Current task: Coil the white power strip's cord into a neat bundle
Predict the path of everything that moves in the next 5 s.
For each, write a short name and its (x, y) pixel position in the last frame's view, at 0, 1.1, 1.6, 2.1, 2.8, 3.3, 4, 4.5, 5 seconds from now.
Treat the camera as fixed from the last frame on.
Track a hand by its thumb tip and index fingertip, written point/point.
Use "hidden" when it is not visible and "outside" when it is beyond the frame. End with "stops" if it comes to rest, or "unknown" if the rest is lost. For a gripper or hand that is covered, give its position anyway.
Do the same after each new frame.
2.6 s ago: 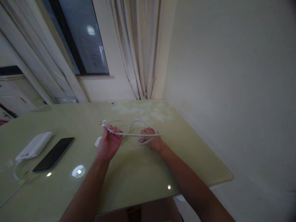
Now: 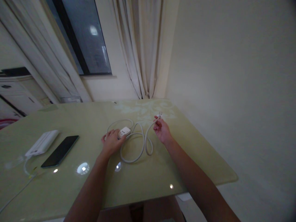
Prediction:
white power strip with cord: (123, 133) outside outside (77, 131) (129, 139) (136, 153) (131, 154) (82, 109) (100, 137)
right hand: (157, 119)/(156, 117) outside (211, 27)/(208, 41) (161, 67)/(161, 70) (141, 128)/(137, 138) (158, 120)/(153, 127) (156, 119)/(150, 127) (166, 117)/(157, 122) (168, 116)/(162, 120)

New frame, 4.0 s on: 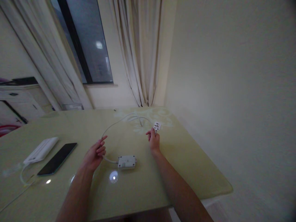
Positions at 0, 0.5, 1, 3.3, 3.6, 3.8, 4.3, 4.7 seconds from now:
white power strip with cord: (127, 162) (83, 118) (97, 145) (27, 102) hidden (15, 58) (134, 124) (144, 123)
left hand: (104, 139)/(106, 138) (114, 139)/(125, 135) (115, 157)/(122, 155) (13, 96)/(15, 99) (37, 93)/(42, 91) (80, 113)/(79, 107) (127, 139)/(130, 134) (134, 141)/(137, 147)
right hand: (153, 127)/(147, 135) (163, 125)/(154, 130) (164, 125)/(159, 128) (255, 7)/(211, 27) outside (167, 63)/(163, 63) (132, 138)/(131, 141) (141, 132)/(135, 133)

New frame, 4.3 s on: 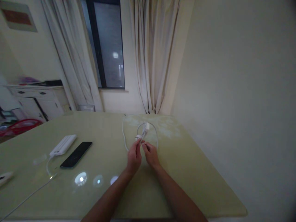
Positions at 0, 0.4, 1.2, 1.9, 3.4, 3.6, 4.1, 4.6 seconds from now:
white power strip with cord: (145, 131) (154, 131) (151, 135) (149, 131) (148, 146) (146, 144) (167, 148) (165, 153)
left hand: (139, 145)/(141, 140) (145, 148)/(146, 154) (146, 152)/(144, 149) (142, 146)/(138, 143) (135, 141)/(135, 142) (128, 138)/(127, 138) (117, 137)/(112, 136) (135, 144)/(134, 141)
right hand: (143, 144)/(141, 147) (151, 139)/(145, 139) (152, 139)/(144, 148) (142, 147)/(149, 134) (144, 147)/(142, 145) (147, 143)/(146, 147) (170, 134)/(169, 138) (165, 133)/(163, 139)

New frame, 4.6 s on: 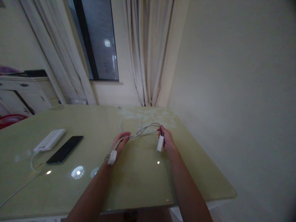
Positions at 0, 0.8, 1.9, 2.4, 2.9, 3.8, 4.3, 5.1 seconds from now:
white power strip with cord: (160, 144) (171, 130) (160, 135) (164, 138) (152, 139) (169, 126) (131, 135) (128, 133)
left hand: (129, 135)/(128, 133) (78, 136)/(75, 133) (122, 135)/(123, 130) (134, 148)/(128, 146) (139, 152)/(132, 157) (91, 129)/(98, 127) (136, 144)/(139, 141) unknown

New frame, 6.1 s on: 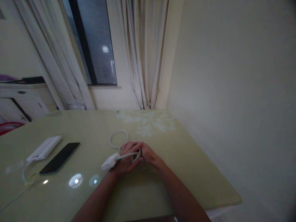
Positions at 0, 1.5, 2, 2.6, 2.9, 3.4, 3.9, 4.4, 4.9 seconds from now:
white power strip with cord: (111, 162) (105, 154) (75, 146) (11, 164) (46, 109) (109, 119) (124, 136) (146, 145) (163, 138)
left hand: (141, 158)/(142, 143) (117, 137)/(125, 132) (86, 132)/(91, 135) (53, 136)/(49, 138) (79, 112)/(88, 121) (125, 129)/(127, 133) (127, 138)/(128, 138) (130, 140)/(130, 139) (142, 144)/(143, 149)
right hand: (137, 143)/(134, 152) (131, 143)/(132, 149) (145, 155)/(148, 162) (193, 158)/(201, 166) (173, 120)/(173, 125) (149, 133)/(146, 136) (138, 142)/(138, 145) (131, 144)/(130, 145) (150, 131)/(144, 133)

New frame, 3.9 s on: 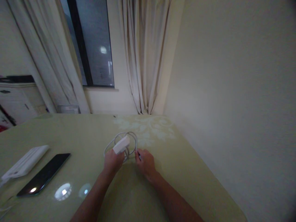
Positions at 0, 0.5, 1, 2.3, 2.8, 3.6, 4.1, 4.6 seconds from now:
white power strip with cord: (121, 145) (145, 156) (163, 149) (156, 146) (156, 144) (165, 144) (163, 147) (165, 143)
left hand: (124, 148)/(125, 147) (127, 150)/(127, 148) (141, 155)/(141, 160) (140, 155)/(141, 152) (134, 157)/(137, 152) (120, 143)/(124, 147) (114, 143)/(124, 142) (136, 151)/(127, 140)
right hand: (136, 152)/(136, 155) (129, 156)/(127, 156) (149, 142)/(143, 143) (144, 145)/(144, 144) (148, 140)/(145, 143) (156, 139)/(154, 140) (154, 140)/(151, 143) (150, 139)/(150, 144)

